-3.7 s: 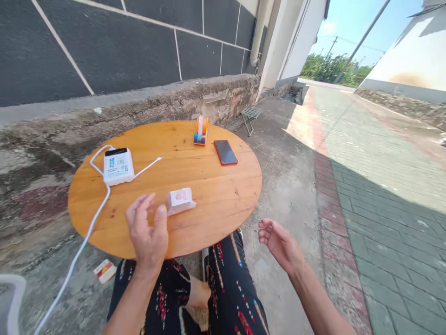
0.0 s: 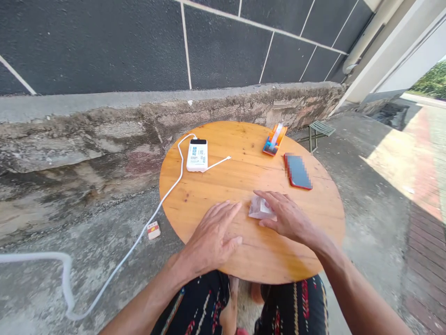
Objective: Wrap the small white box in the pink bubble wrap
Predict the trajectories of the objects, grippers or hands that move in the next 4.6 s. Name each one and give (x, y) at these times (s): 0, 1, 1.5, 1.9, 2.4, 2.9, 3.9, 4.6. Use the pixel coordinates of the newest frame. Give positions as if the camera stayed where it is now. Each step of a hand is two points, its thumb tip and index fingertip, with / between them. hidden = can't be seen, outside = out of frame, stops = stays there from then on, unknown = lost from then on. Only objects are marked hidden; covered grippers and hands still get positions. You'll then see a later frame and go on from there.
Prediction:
left hand: (236, 238)/(239, 208) (168, 317)/(173, 327) (147, 321)/(155, 285) (139, 305)/(144, 309) (192, 291)/(202, 274) (244, 212)/(248, 198) (256, 209)/(255, 192) (251, 218)/(255, 209)
right hand: (263, 218)/(256, 193) (182, 286)/(180, 289) (174, 286)/(164, 287) unknown

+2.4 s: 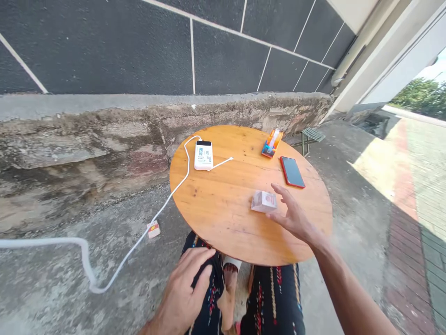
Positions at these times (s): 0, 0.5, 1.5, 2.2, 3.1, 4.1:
small white box in pink bubble wrap: (264, 202) (258, 196) (261, 199) (259, 206) (259, 209) (261, 212)
left hand: (207, 269)/(215, 255) (249, 204)/(252, 192) (259, 202)/(258, 187) (254, 209)/(258, 201) (252, 206)/(261, 205) (257, 203)/(262, 194)
right hand: (268, 212)/(272, 186) (257, 205)/(259, 183) unknown

